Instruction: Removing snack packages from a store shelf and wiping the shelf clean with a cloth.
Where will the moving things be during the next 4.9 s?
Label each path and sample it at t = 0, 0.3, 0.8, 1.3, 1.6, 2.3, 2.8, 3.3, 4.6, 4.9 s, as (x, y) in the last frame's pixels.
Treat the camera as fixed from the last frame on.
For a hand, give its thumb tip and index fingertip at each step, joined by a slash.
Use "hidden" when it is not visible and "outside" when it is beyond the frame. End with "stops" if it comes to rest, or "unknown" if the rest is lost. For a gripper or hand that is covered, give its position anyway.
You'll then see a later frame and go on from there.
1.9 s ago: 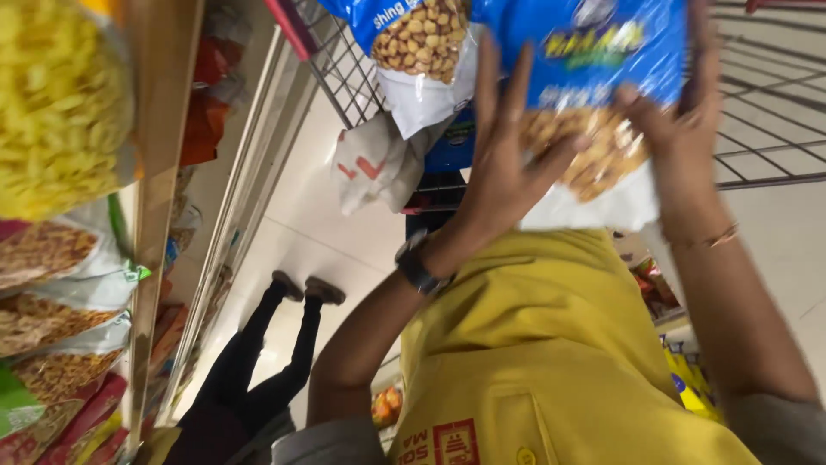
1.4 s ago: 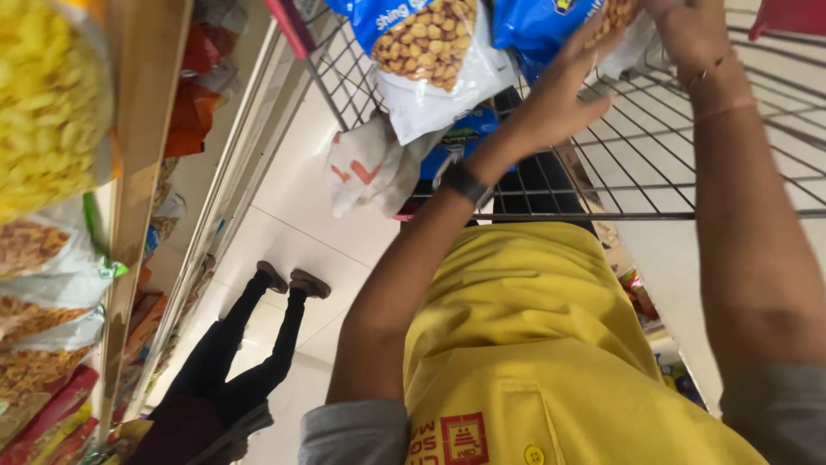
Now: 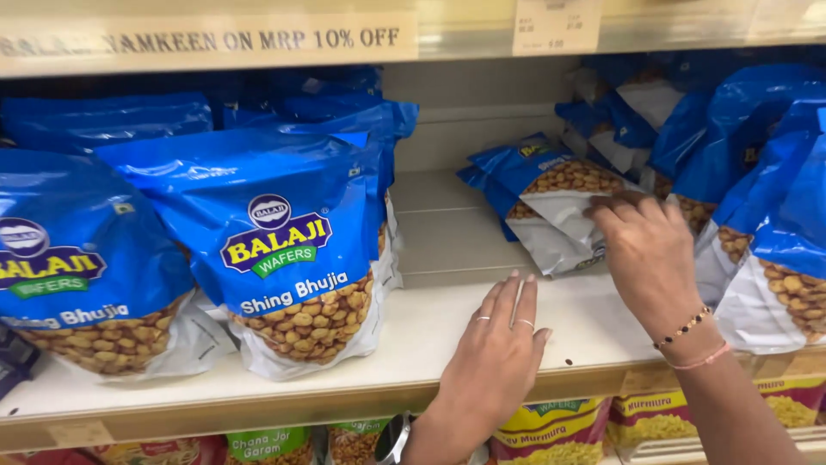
blue Balaji Shing Bhujia packet: (558, 200) (543, 202) (556, 303) (683, 385) outside outside outside outside stops
blue Balaji Shing Bhujia packet: (501, 196) (501, 196) (501, 196) (501, 196) (501, 196) (501, 196) (501, 196) (501, 196) (514, 288) (542, 333)
left hand: (546, 333)/(527, 278) (528, 302)/(479, 251) (543, 344)/(475, 261) outside/(586, 366) outside outside outside (586, 345)/(597, 307) (515, 323)/(476, 259) (539, 409)/(517, 337)
right hand: (609, 229)/(590, 211) (561, 258)/(543, 235) (548, 446)/(537, 418) outside/(739, 443) outside outside outside (629, 331)/(628, 308) (557, 315)/(543, 277) (603, 410)/(635, 315)

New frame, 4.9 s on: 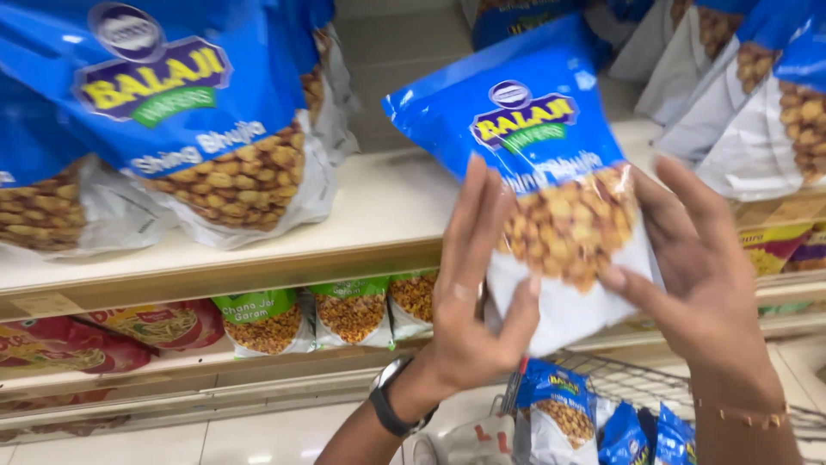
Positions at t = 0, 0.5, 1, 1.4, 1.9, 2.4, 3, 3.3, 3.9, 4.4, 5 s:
blue Balaji Shing Bhujia packet: (539, 194) (583, 424) (575, 441) (586, 427) (613, 351) stops
blue Balaji Shing Bhujia packet: (523, 18) hidden hidden hidden hidden outside outside (473, 46) (478, 89) (545, 155) (549, 423)
left hand: (524, 281)/(500, 202) outside/(548, 400) (537, 441)/(555, 403) (549, 448)/(563, 402) (646, 289)/(678, 246) (514, 43)/(515, 15) (506, 60)/(508, 63) (474, 152)/(470, 118) (486, 148)/(433, 90) (499, 230)/(448, 158) (528, 461)/(521, 418)
right hand: (600, 278)/(663, 164) outside/(611, 431) (563, 444)/(591, 431) (573, 443)/(607, 429) (667, 262)/(681, 242) (528, 36)/outside (523, 70)/(529, 64) (488, 135)/(478, 100) (516, 94)/(542, 63) (591, 182)/(641, 104) outside/(590, 417)

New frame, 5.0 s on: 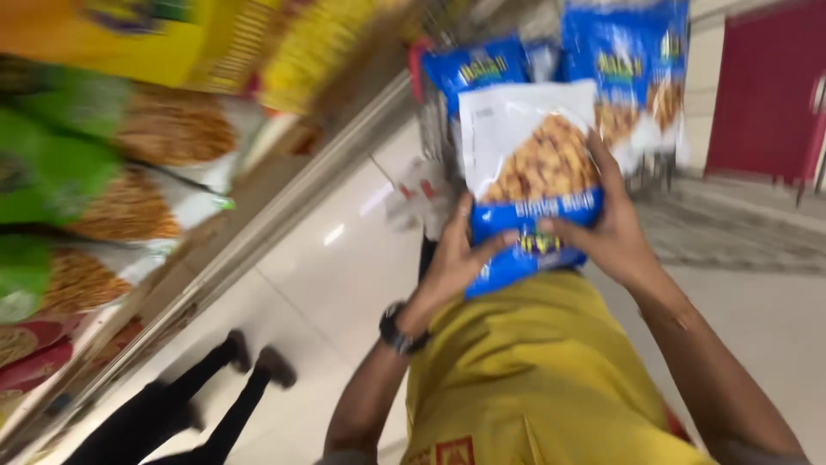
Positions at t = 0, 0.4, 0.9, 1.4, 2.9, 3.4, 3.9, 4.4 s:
blue Balaji Shing Bhujia packet: (529, 183) (551, 184) (507, 133) (505, 148) (422, 211) stops
left hand: (515, 242)/(497, 191) (516, 213)/(494, 154) (479, 202)/(486, 167) (475, 197)/(489, 168) (381, 273)/(370, 251) (83, 325)/outside outside outside
right hand: (544, 232)/(590, 137) (541, 210)/(601, 158) (515, 179)/(548, 141) (484, 217)/(501, 178) (394, 278)/(386, 251) (97, 312)/(42, 297) unknown

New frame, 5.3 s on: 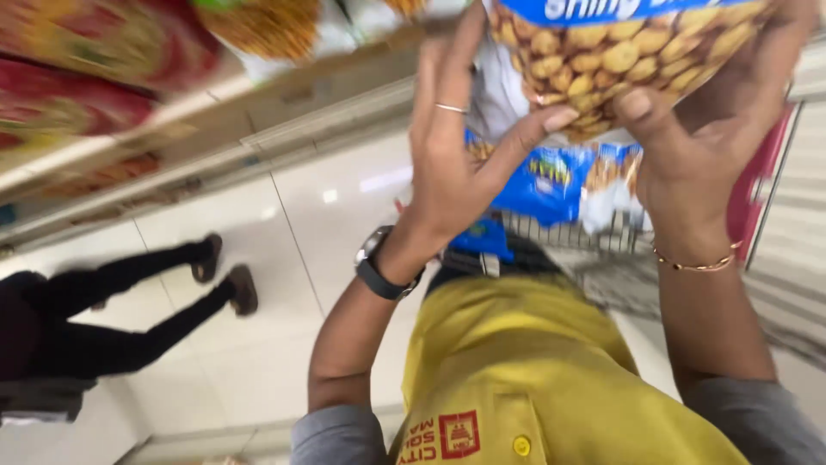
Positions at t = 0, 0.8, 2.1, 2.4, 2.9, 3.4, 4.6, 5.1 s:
blue Balaji Shing Bhujia packet: (619, 32) (545, 150) hidden hidden hidden hidden hidden hidden
blue Balaji Shing Bhujia packet: hidden hidden hidden hidden hidden hidden (452, 121) (417, 110)
left hand: (555, 113)/(477, 24) (527, 169)/(495, 136) unknown
right hand: (621, 91)/outside (547, 169)/(582, 146) unknown

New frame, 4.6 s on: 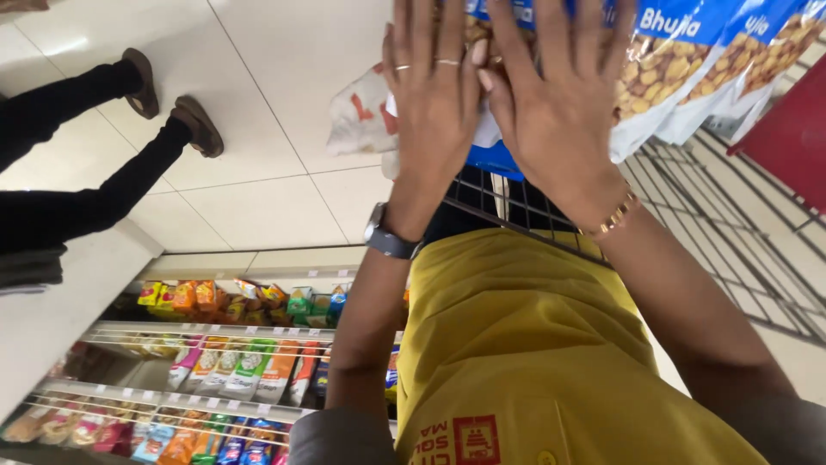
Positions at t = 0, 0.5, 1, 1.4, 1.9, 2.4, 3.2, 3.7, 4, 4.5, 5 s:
blue Balaji Shing Bhujia packet: (497, 45) (437, 42) (298, 233) stops
blue Balaji Shing Bhujia packet: hidden hidden hidden hidden hidden hidden (753, 25) outside outside (585, 39) hidden
left hand: (470, 39)/outside (441, 66)/(402, 2) unknown
right hand: (489, 72)/outside (465, 102)/(471, 27) unknown

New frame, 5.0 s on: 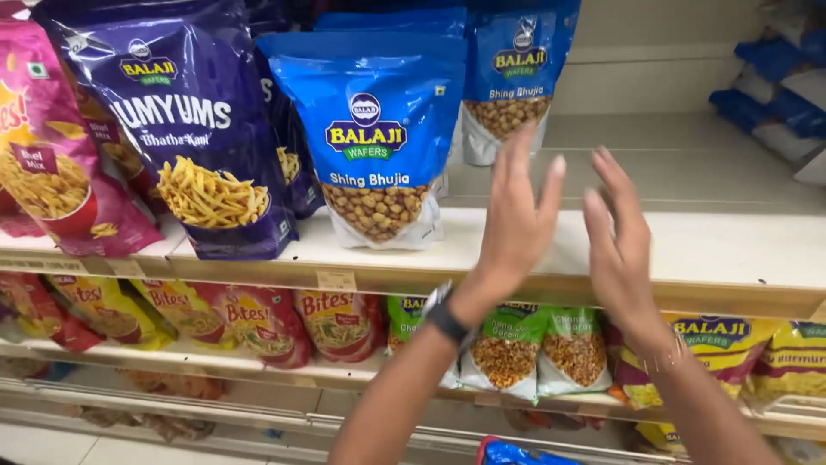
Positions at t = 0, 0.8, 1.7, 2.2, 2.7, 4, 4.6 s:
blue Balaji Shing Bhujia packet: (514, 78) (500, 89) (559, 113) (625, 276) outside (599, 446) hidden
blue Balaji Shing Bhujia packet: (368, 142) (368, 142) (368, 142) hidden hidden hidden (362, 99)
left hand: (558, 169)/(527, 129) (518, 121)/(459, 105) (560, 150)/(482, 123) (610, 287)/(593, 272) outside (476, 309)/(470, 280) (324, 160)/(297, 128)
right hand: (589, 202)/(597, 163) (522, 128)/(557, 106) (585, 174)/(589, 150) unknown

